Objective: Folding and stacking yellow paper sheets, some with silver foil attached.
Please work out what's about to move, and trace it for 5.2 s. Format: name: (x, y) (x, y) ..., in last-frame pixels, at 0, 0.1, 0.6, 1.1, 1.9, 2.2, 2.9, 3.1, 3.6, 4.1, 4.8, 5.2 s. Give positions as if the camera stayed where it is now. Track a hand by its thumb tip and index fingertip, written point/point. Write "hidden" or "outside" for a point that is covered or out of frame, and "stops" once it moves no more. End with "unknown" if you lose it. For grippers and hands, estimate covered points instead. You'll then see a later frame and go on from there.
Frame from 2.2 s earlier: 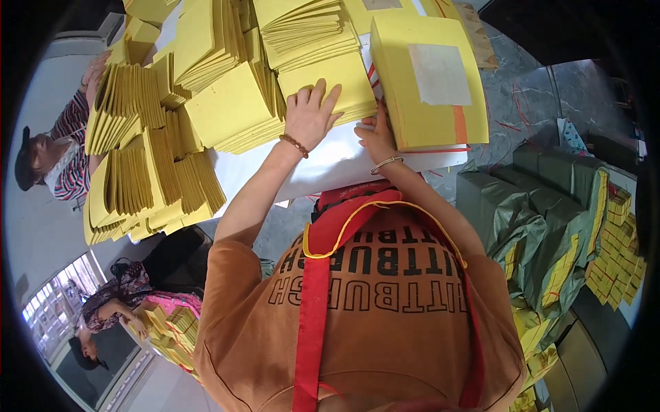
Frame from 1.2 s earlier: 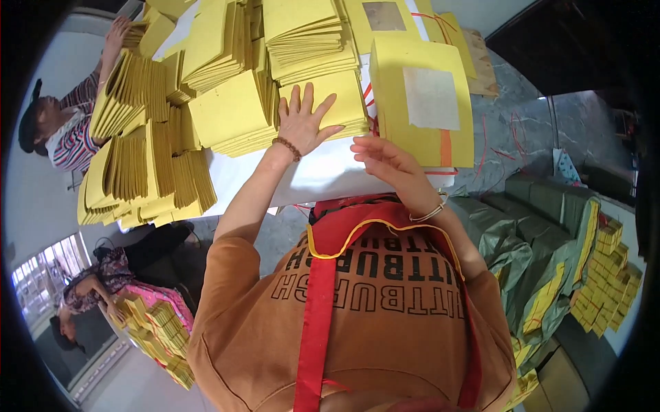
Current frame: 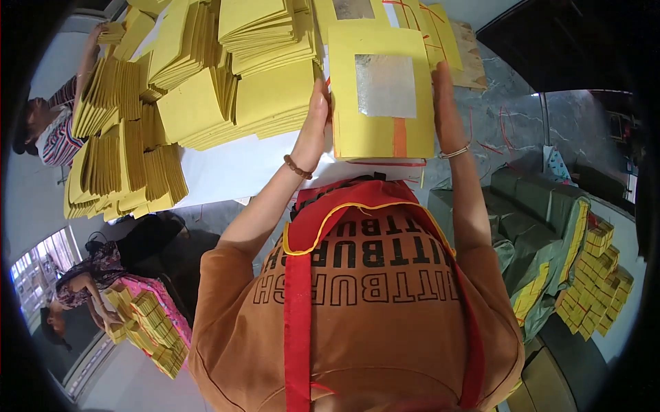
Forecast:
yellow paper sheets with silver foil: (383, 90) (383, 90) (381, 90) (382, 87) (381, 85) (381, 85) (383, 83) (384, 86) (384, 120) stops
left hand: (324, 96)/(325, 77) (339, 102)/(328, 78) (367, 156)/(379, 133) (361, 126)/(360, 126) (372, 162)/(393, 140) (371, 163)/(391, 135) (354, 125)/(369, 95) (345, 115)/(363, 93) (351, 152)/(358, 123) (360, 147)/(351, 97) (360, 146)/(367, 126) (358, 149)/(363, 132)
right hand: (433, 88)/(432, 61) (430, 90)/(430, 62) (402, 117)/(396, 107) (428, 98)/(404, 109) (414, 125)/(404, 113) (413, 121)/(402, 107) (420, 111)/(409, 94) (422, 114)/(415, 102) (409, 148)/(405, 133) (412, 149)/(407, 123) (410, 146)/(406, 135) (414, 148)/(410, 134)

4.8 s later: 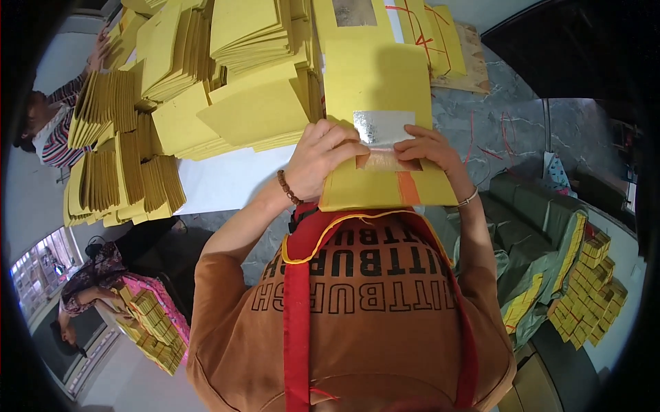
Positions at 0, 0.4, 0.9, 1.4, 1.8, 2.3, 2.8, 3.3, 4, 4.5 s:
yellow paper sheets with silver foil: (384, 142) (382, 142) (385, 110) (380, 107) (382, 108) (377, 110) (379, 108) (382, 85) (275, 106) (276, 104)
left hand: (356, 168)/(364, 148) (354, 172)/(359, 154) (345, 113)/(345, 108) (343, 108)/(343, 110) (345, 114)/(339, 75) (368, 159)/(384, 119) (374, 145)/(391, 114) (377, 110)/(388, 98) (270, 127)/(281, 100) (277, 130)/(281, 102)
right hand: (407, 168)/(404, 157) (411, 172)/(408, 157) (424, 124)/(427, 106) (415, 125)/(419, 106) (414, 124)/(418, 107) (405, 126)/(420, 93) (437, 114)/(429, 88) (275, 180)/(266, 162) (271, 150)/(273, 129) (279, 176)/(282, 142)

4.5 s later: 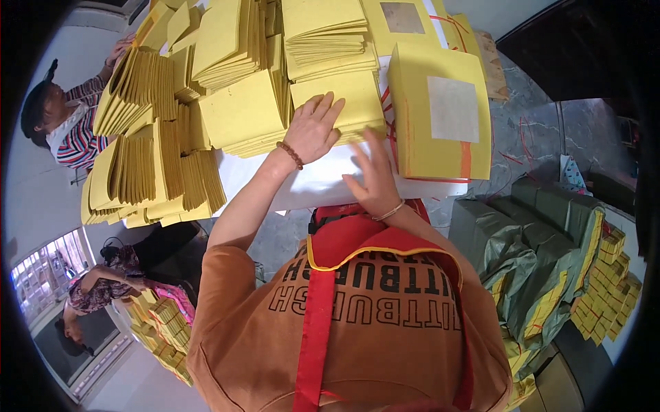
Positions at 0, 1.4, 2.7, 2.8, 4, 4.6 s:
left hand: (336, 129)/(341, 100) (357, 135)/(357, 98) (362, 122)/(352, 96) (359, 120)/(350, 96) (338, 102)/(328, 93) (338, 102)/(329, 86)
right hand: (341, 175)/(347, 139) (351, 175)/(350, 133) (386, 114)/(373, 97) (375, 113)/(366, 99) (347, 135)/(339, 91) (356, 127)/(344, 89)

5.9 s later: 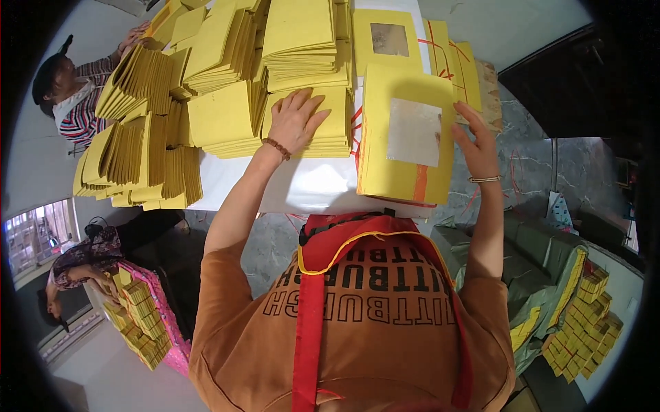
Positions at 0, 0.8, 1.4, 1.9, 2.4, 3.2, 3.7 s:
left hand: (324, 115)/(319, 99) (328, 120)/(327, 99) (318, 110)/(316, 99) (331, 108)/(336, 95) (334, 127)/(342, 115) (323, 153)/(337, 114) (332, 148)/(336, 107)
right hand: (452, 127)/(456, 106) (445, 128)/(448, 108) (448, 130)/(450, 109) (452, 124)/(455, 105) (468, 126)/(453, 116) (449, 140)/(434, 137) (446, 143)/(435, 138)

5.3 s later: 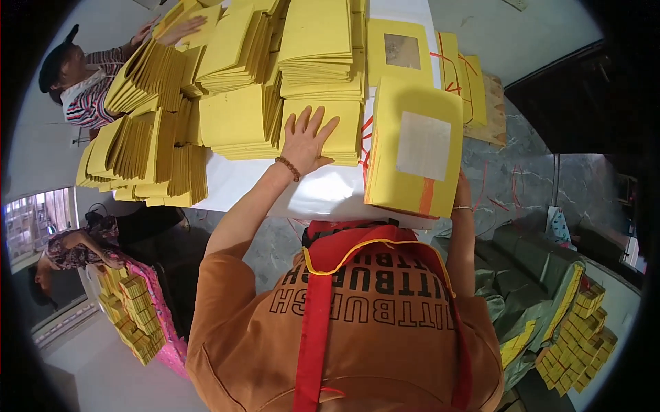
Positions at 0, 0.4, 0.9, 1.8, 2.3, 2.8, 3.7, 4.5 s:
left hand: (328, 160)/(336, 119) (337, 153)/(334, 111) (341, 158)/(338, 111) (345, 179)/(360, 171) (355, 172)/(369, 168) (359, 160)/(374, 165) (379, 157)/(366, 132) (401, 209)/(412, 174)
right hand: (449, 165)/(443, 158) (447, 165)/(441, 159) (448, 165)/(442, 160) (447, 169)/(440, 162) (445, 169)/(439, 160) (430, 178)/(433, 167) (463, 152)/(465, 125) (436, 177)/(432, 162)

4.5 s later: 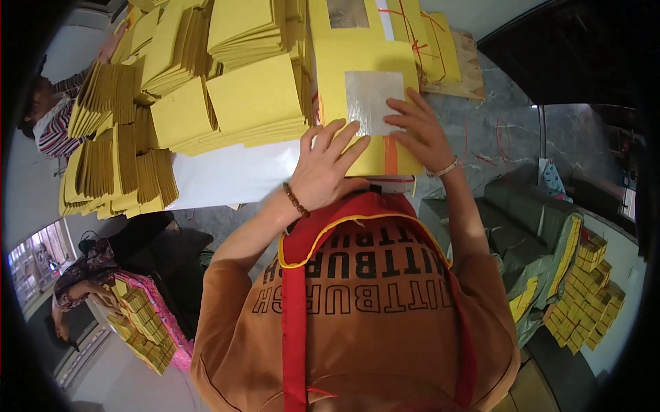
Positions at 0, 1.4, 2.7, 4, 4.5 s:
yellow paper sheets with silver foil: (371, 106) (368, 105) (377, 140) (368, 120) (366, 122)
left hand: (360, 176)/(365, 136) (348, 142)/(350, 143) (335, 173)/(347, 151) (332, 121)/(324, 104) (385, 153)/(391, 112)
right hand: (396, 136)/(389, 119) (425, 111)/(394, 114) (408, 165)/(402, 153) (406, 121)/(409, 105) (407, 118)/(405, 112)

